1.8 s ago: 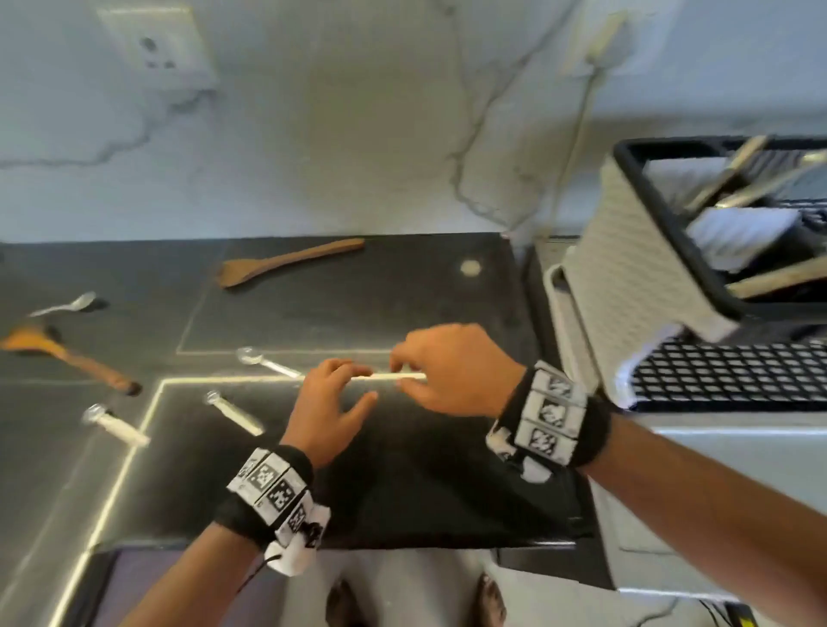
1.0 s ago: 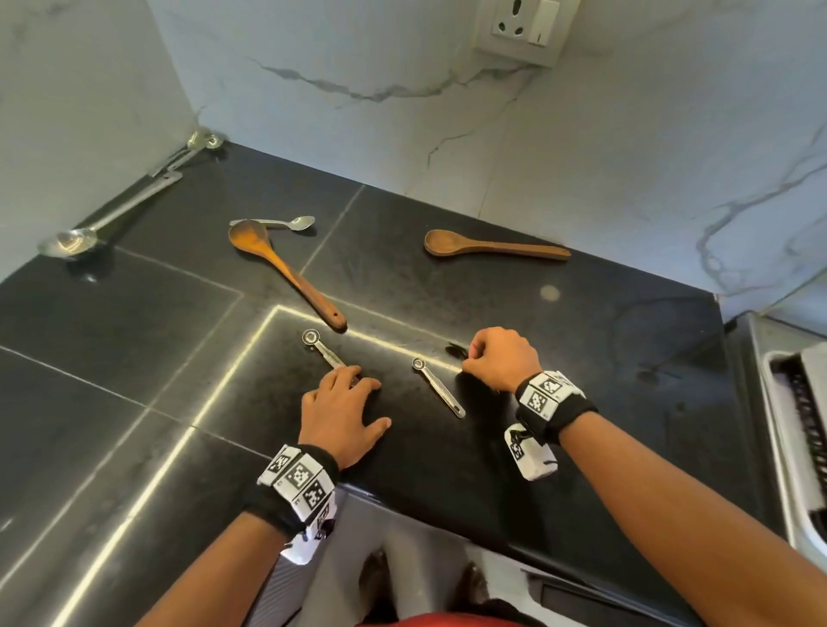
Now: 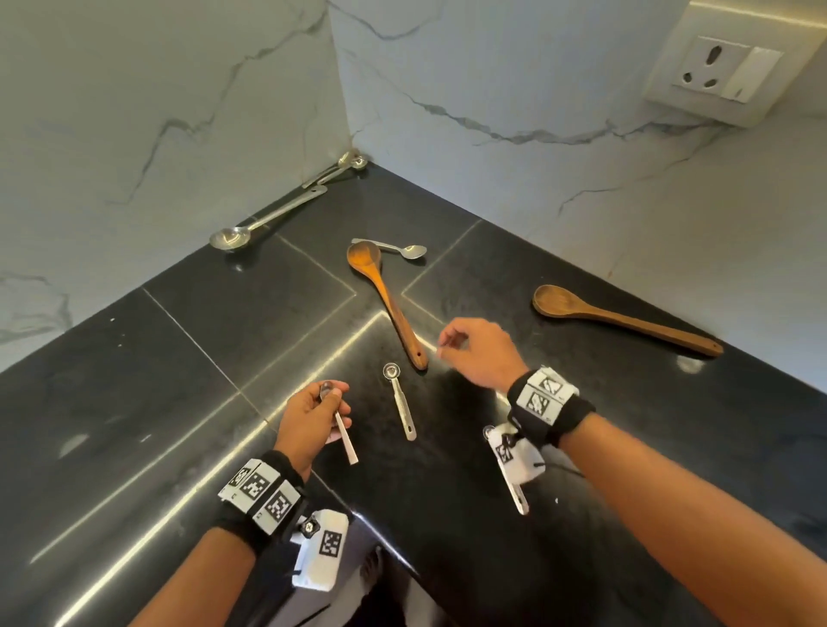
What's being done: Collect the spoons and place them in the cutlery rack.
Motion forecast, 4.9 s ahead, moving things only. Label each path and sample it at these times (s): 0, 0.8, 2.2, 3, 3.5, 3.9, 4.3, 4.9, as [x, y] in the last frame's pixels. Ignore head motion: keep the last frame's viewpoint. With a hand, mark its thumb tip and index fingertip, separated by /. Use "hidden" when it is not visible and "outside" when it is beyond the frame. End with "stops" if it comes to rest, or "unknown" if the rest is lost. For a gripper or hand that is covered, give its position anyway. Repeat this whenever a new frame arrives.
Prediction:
steel teaspoon: [342, 430] [305, 323] [281, 311] [284, 313] [283, 316] [276, 336] [328, 354] [410, 402]
steel teaspoon: [394, 248] [401, 208] [291, 298] [291, 302] [290, 303] [294, 314] [331, 328] [408, 390]
steel spoon: [329, 169] [329, 169] [332, 160] [370, 207] [387, 224] [388, 227] [359, 310] [419, 399]
left hand: [335, 390]/[347, 388] [321, 277]/[325, 277] [301, 289]/[310, 295] [302, 287]/[308, 292] [299, 285]/[300, 280] [294, 293]/[297, 282] [315, 299]/[329, 301] [399, 362]/[415, 360]
right hand: [439, 348]/[439, 343] [420, 204]/[422, 203] [323, 197]/[314, 183] [387, 247]/[375, 236] [392, 239]/[398, 229] [393, 241]/[392, 241] [366, 330]/[360, 320] [423, 402]/[411, 396]

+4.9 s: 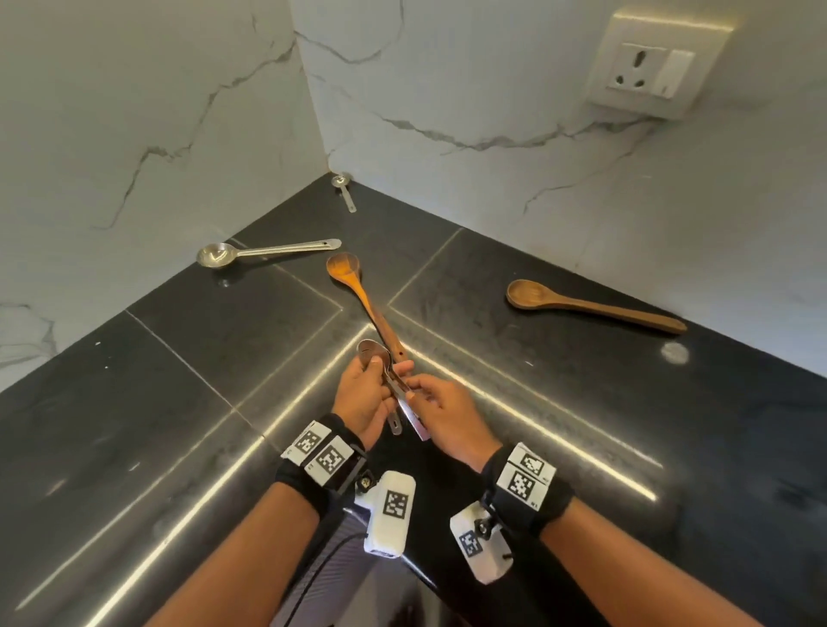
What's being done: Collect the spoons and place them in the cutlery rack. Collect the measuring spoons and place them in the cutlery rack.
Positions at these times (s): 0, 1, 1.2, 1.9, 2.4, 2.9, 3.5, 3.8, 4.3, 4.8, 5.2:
steel teaspoon: [388, 392] outside outside hidden outside outside hidden hidden hidden hidden hidden
steel teaspoon: [386, 383] outside outside hidden outside outside hidden hidden hidden hidden hidden
steel spoon: [397, 389] outside outside hidden outside outside hidden hidden hidden hidden hidden
small steel measuring spoon: [486, 449] [486, 449] [486, 449] [486, 449] [486, 449] [486, 449] [486, 449] [486, 449] [491, 454] [386, 399] [399, 407]
left hand: [376, 358]/[391, 354] outside outside outside unknown
right hand: [400, 392]/[389, 388] outside outside unknown

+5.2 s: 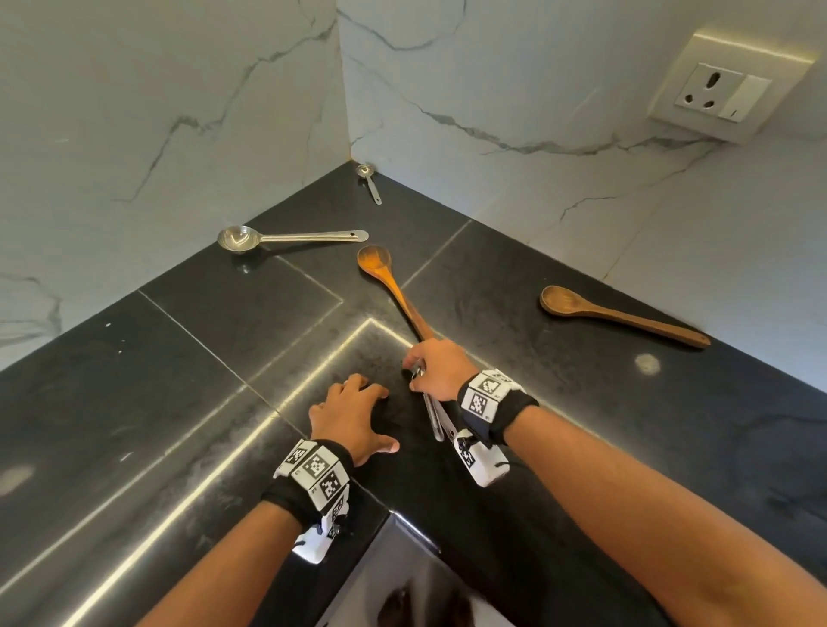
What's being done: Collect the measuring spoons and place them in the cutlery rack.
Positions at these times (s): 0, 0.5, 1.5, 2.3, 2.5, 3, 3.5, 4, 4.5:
small steel measuring spoon: [439, 408] [529, 407] [509, 341] [514, 345] [516, 341] [520, 333] [494, 334] [515, 342] [503, 341]
small steel measuring spoon: [429, 406] [519, 409] [505, 351] [509, 351] [511, 347] [515, 338] [490, 338] [501, 345] [499, 345]
larger steel measuring spoon: [370, 182] [370, 182] [372, 183] [481, 318] [481, 322] [486, 341] [484, 348] stops
left hand: [398, 447]/[388, 393] [396, 364]/[386, 353] [392, 226]/[381, 215] [474, 289]/[476, 270] [482, 302]/[483, 286] [469, 313]/[477, 312] [469, 315]/[477, 314] [483, 316]/[484, 312] [480, 307]/[480, 311]
right hand: [414, 384]/[405, 366] [508, 374]/[491, 371] [498, 307]/[490, 314] [498, 315]/[488, 313] [494, 318]/[488, 309] [510, 305]/[496, 297] [482, 311]/[479, 304] [509, 339]/[512, 334] [494, 328]/[489, 329]

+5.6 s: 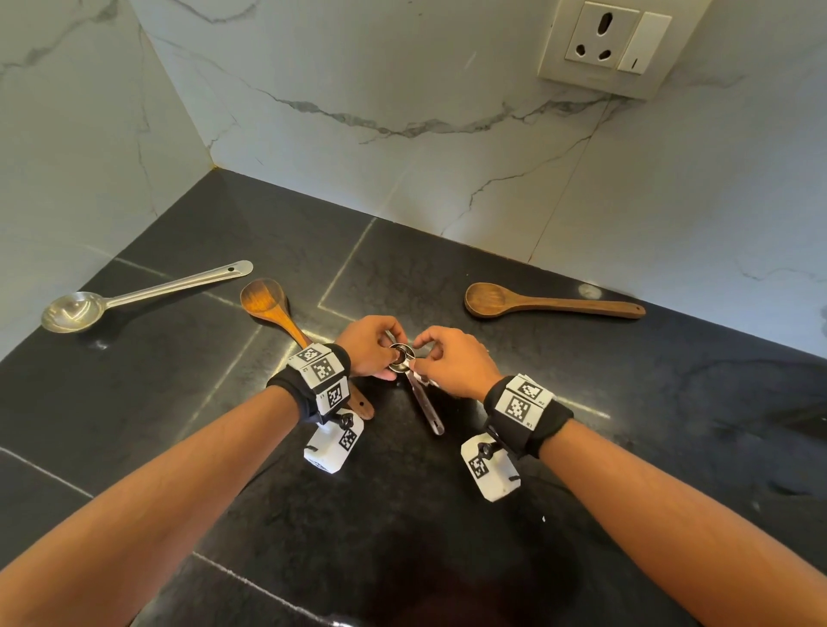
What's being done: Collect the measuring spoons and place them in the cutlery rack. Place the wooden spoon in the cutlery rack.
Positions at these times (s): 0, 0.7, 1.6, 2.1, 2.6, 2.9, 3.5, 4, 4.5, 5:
small steel measuring spoon: [420, 390] [436, 408] outside outside hidden hidden hidden hidden hidden hidden
small steel measuring spoon: [420, 390] [435, 410] outside outside hidden hidden hidden hidden hidden hidden
larger steel measuring spoon: [419, 392] [433, 415] outside outside hidden hidden hidden hidden hidden hidden
dark brown wooden spoon: [552, 304] [552, 304] [552, 304] [552, 304] [552, 304] [552, 304] [552, 304] [551, 306] [545, 371] [531, 388]
orange wooden spoon: [304, 343] [304, 343] [304, 343] [304, 343] [304, 343] [304, 343] [304, 343] [304, 343] [305, 334] [427, 418]
left hand: [396, 356]/[404, 346] [416, 411]/[420, 394] outside outside outside outside outside [490, 522]/[458, 452] [355, 390]/[332, 367] [485, 503]/[467, 469]
right hand: [411, 362]/[411, 347] [441, 431]/[426, 417] outside outside outside outside outside [616, 372]/[581, 322] [573, 415]/[559, 386] [562, 444]/[553, 403]

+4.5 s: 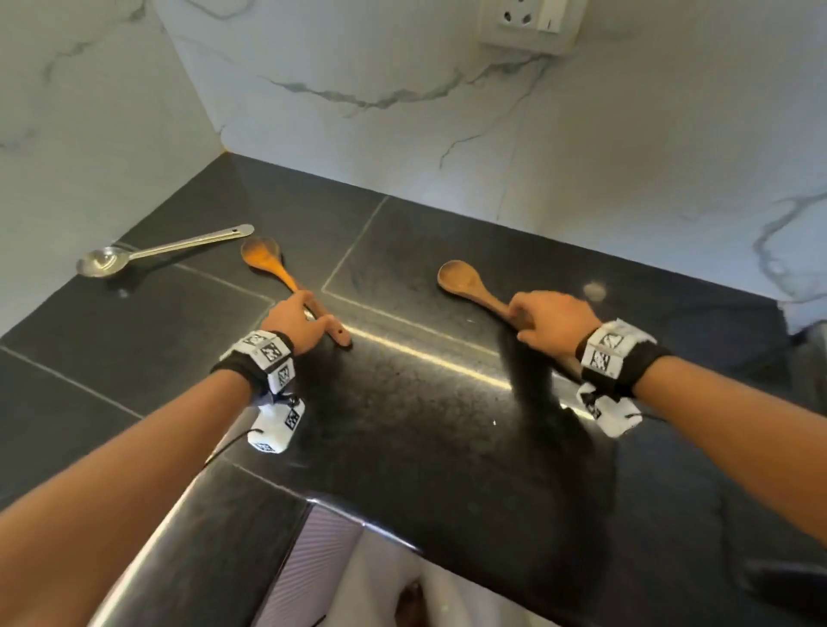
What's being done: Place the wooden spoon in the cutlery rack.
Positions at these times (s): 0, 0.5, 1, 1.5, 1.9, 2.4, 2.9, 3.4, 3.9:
dark brown wooden spoon: [504, 310] [488, 321] [450, 368] [447, 369] [441, 363] [567, 304] outside outside outside
orange wooden spoon: [295, 288] [397, 357] [439, 379] [439, 377] [434, 371] [567, 318] outside outside outside
left hand: [331, 319]/[313, 304] [437, 402]/[426, 382] [376, 440]/[367, 386] [378, 441]/[372, 387] [379, 441]/[373, 387] [473, 420]/[459, 382] outside outside outside
right hand: [521, 337]/[511, 316] [506, 355]/[500, 323] [478, 414]/[469, 389] [454, 410]/[464, 383] [453, 397]/[464, 388] [629, 344]/[625, 325] outside outside outside

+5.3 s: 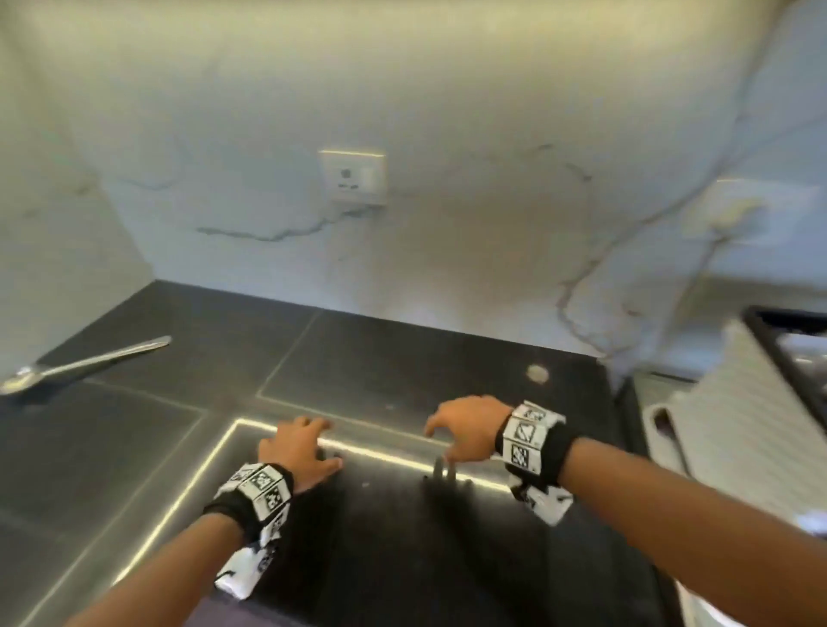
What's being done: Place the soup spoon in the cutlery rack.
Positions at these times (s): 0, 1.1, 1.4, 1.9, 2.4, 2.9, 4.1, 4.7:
long steel soup ladle: [84, 362] [76, 357] [103, 358] [225, 407] [283, 410] [509, 296] outside outside
left hand: [354, 460]/[340, 426] [101, 526]/[76, 462] [103, 522]/[76, 459] [102, 521]/[78, 455] [111, 521]/[84, 450] [443, 423]/[445, 402] outside/[796, 355] outside/[802, 366]
right hand: [449, 454]/[431, 431] [119, 381]/[110, 351] [140, 386]/[146, 360] [258, 422]/[265, 405] [297, 419]/[298, 409] [515, 303]/[512, 291] outside outside

